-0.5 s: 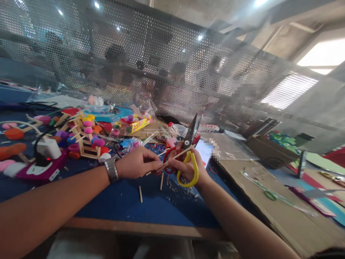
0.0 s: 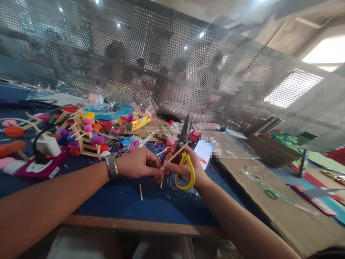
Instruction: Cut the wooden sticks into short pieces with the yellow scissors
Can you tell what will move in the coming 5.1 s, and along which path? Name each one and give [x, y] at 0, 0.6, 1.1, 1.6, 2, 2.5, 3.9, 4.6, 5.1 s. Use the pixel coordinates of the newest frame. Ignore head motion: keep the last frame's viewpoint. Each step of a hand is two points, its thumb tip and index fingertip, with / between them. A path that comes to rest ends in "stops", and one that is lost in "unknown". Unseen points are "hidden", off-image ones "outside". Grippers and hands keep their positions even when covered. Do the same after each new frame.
thin wooden stick: [174, 156] [165, 153] [166, 155] [165, 155] [166, 154] [159, 135] [160, 152] [155, 159] [156, 152]
short wooden stick piece: hidden hidden hidden hidden hidden hidden hidden [152, 169] [154, 178]
left hand: [168, 177]/[163, 179] [168, 164]/[163, 167] [169, 167]/[164, 169] [170, 169]/[164, 170] [170, 169]/[164, 170] [159, 153]/[155, 156] [161, 165]/[155, 169] [159, 168]/[152, 169] [153, 183]/[149, 177]
right hand: [163, 166]/[172, 154] [166, 157]/[175, 149] [161, 162]/[174, 154] [161, 162]/[174, 154] [160, 161]/[172, 154] [169, 160]/[171, 152] [169, 171]/[163, 169] [170, 163]/[164, 159] [166, 160]/[162, 155]

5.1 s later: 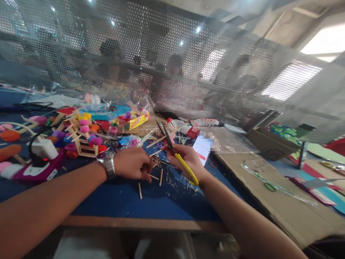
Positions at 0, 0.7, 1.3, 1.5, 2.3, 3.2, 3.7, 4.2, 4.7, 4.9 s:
thin wooden stick: [154, 151] [155, 142] [155, 144] [156, 143] [158, 143] [157, 142] [156, 142] [156, 143] stops
left hand: [152, 181]/[148, 176] [157, 146]/[154, 146] [156, 146]/[153, 149] [156, 145]/[153, 149] [156, 146]/[155, 150] [156, 145]/[152, 152] [156, 146]/[152, 152] [156, 146]/[153, 152] [157, 146]/[152, 153] [159, 148]/[156, 147]
right hand: [164, 159]/[161, 153] [165, 162]/[158, 156] [159, 165]/[159, 159] [159, 165]/[159, 157] [161, 164]/[159, 157] [160, 165]/[159, 158] stops

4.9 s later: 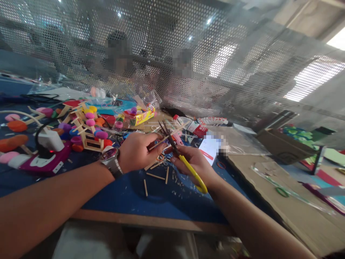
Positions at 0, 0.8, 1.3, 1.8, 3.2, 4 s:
left hand: [166, 145]/[162, 144] [162, 141]/[156, 148] [163, 142]/[156, 151] stops

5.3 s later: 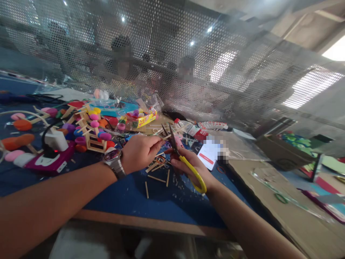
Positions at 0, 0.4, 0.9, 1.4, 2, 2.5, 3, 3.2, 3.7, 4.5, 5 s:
left hand: [164, 142]/[160, 147] [164, 144]/[159, 150] [164, 145]/[156, 154] [164, 145]/[156, 154] [163, 143]/[155, 152] [163, 142]/[157, 150] [163, 144]/[156, 152] [163, 144]/[157, 152] [163, 143]/[157, 151] [163, 143]/[156, 152] [164, 143]/[159, 150]

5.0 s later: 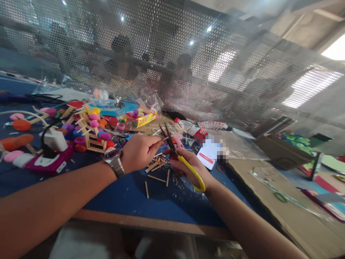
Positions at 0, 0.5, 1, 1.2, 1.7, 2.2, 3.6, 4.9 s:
thin wooden stick: [163, 140] [164, 140] [163, 139] [164, 138] [164, 138] [163, 137] [155, 130] [160, 136]
left hand: [164, 142]/[158, 150] [164, 143]/[157, 152] [164, 142]/[163, 145] [164, 142]/[161, 147] [164, 142]/[157, 152] [164, 140]/[159, 149] [159, 131]/[161, 137] [161, 136]/[159, 145]
right hand: [166, 163]/[163, 156] [165, 162]/[163, 155] [166, 162]/[163, 155] [167, 160]/[164, 153] [167, 161]/[164, 155] [171, 162]/[167, 156] [173, 159]/[167, 150] [174, 151]/[175, 141]

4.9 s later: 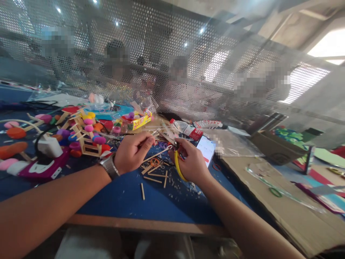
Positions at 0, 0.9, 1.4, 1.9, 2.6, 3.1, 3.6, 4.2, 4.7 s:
thin wooden stick: [154, 138] [162, 147] [162, 147] [162, 143] [159, 144] [162, 146] [159, 145] stops
left hand: [155, 138]/[154, 146] [161, 151]/[166, 152] [160, 151]/[167, 152] [158, 146]/[161, 150] [158, 148]/[163, 151] [159, 148]/[164, 151] [159, 147]/[159, 155] [158, 148]/[160, 156] [159, 149]/[162, 157]
right hand: [170, 152]/[171, 142] [167, 161]/[165, 151] [168, 159]/[164, 150] [166, 155]/[166, 148] [166, 157]/[164, 148] [169, 155]/[165, 150] [166, 157]/[166, 149] stops

